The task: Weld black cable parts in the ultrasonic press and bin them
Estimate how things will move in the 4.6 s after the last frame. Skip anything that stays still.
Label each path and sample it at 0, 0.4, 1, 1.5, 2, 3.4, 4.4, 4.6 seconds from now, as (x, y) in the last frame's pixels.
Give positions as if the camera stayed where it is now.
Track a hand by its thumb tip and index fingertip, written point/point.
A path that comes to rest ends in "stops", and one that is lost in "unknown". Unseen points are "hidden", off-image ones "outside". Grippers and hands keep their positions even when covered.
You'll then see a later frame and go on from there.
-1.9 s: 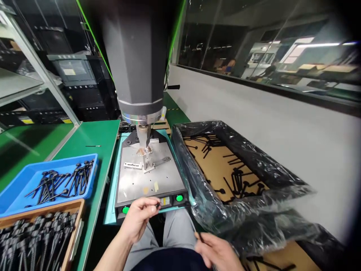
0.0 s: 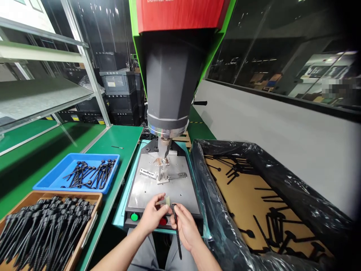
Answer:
black cable tie with round head: (178, 233) (168, 221) (157, 194) (159, 181) (161, 169) stops
small black round cap: (173, 205) (163, 199) hidden hidden hidden hidden hidden hidden
left hand: (167, 206)/(165, 195) (161, 184)/(154, 171) (155, 169)/(158, 168) (157, 168)/(160, 169) (156, 164)/(159, 164) (156, 163)/(158, 166) (159, 177)/(159, 178) unknown
right hand: (175, 206)/(171, 206) (161, 198)/(160, 197) (152, 178)/(151, 173) (165, 171)/(166, 165) (161, 162)/(162, 157) (178, 166)/(172, 165) (179, 174)/(173, 175) (176, 190)/(174, 191)

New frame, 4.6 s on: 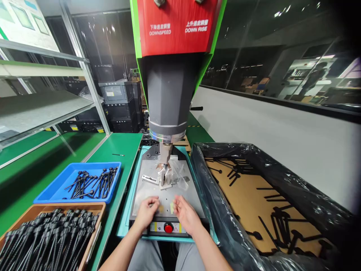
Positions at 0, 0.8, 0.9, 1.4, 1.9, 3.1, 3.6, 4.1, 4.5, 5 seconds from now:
black cable tie with round head: (163, 178) (163, 178) (163, 178) (163, 178) (163, 178) (163, 178) (165, 177) (166, 178) (170, 200) (173, 214)
small black round cap: hidden hidden hidden hidden hidden hidden hidden hidden (173, 190) (173, 204)
clear plastic film: (169, 173) (169, 173) (169, 173) (169, 173) (169, 173) (165, 173) (163, 171) (161, 173) (166, 178) (166, 177)
right hand: (180, 195)/(178, 196) (199, 229)/(208, 220) (199, 228)/(208, 220) (199, 228)/(208, 219) (199, 228)/(208, 220) (168, 177)/(169, 170) (165, 167)/(165, 164) (165, 171)/(168, 168) (171, 192)/(173, 189) (169, 207)/(171, 200)

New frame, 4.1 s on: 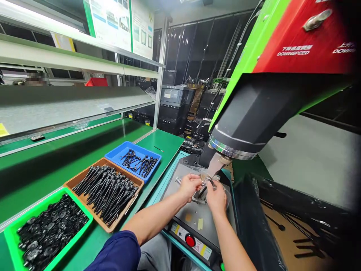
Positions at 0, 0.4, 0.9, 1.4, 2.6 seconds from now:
black cable tie with round head: (204, 189) (202, 213) (203, 227) (191, 229) hidden
small black round cap: hidden (210, 205) (210, 217) (203, 227) hidden
clear plastic film: (204, 181) (208, 189) stops
left hand: (204, 181)/(198, 179) (200, 189)/(196, 187) (205, 239)/(204, 229) (201, 231)/(202, 234) (90, 179)/(91, 177)
right hand: (208, 182)/(210, 180) (209, 205)/(210, 203) (207, 217)/(207, 212) (198, 226)/(204, 225) (180, 231)/(179, 225)

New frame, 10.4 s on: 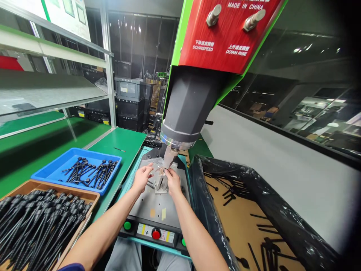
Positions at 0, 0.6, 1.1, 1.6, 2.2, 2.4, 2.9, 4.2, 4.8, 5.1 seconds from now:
left hand: (154, 167)/(154, 171) (152, 169)/(151, 172) (152, 170)/(151, 173) (150, 170)/(151, 173) (143, 185)/(149, 190) (132, 199)/(138, 203) (127, 222)/(122, 212) (157, 182)/(158, 183) (157, 176)/(156, 179) (159, 175)/(158, 177)
right hand: (166, 170)/(165, 167) (173, 179)/(173, 174) (180, 182)/(177, 181) (180, 182)/(176, 183) (186, 200)/(178, 200) (192, 219)/(187, 220) (187, 240)/(197, 235) unknown

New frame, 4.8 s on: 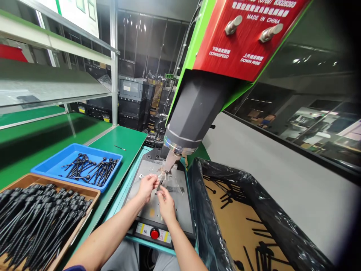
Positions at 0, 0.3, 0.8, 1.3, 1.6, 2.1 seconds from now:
black cable tie with round head: (161, 183) (163, 182) (165, 190) (167, 199) (175, 223) (170, 222)
small black round cap: hidden hidden hidden (176, 191) (180, 203) (173, 213)
clear plastic film: (162, 176) (163, 176) (163, 175) (165, 175) (170, 180) (170, 180)
left hand: (159, 175)/(157, 178) (161, 175)/(159, 177) (161, 173)/(160, 175) (166, 181)/(164, 183) (167, 190)/(165, 188) (176, 221)/(174, 211)
right hand: (159, 192)/(160, 187) (167, 179)/(169, 173) (167, 171)/(168, 169) (177, 191)/(177, 189) (178, 204)/(180, 201) (171, 218)/(176, 211)

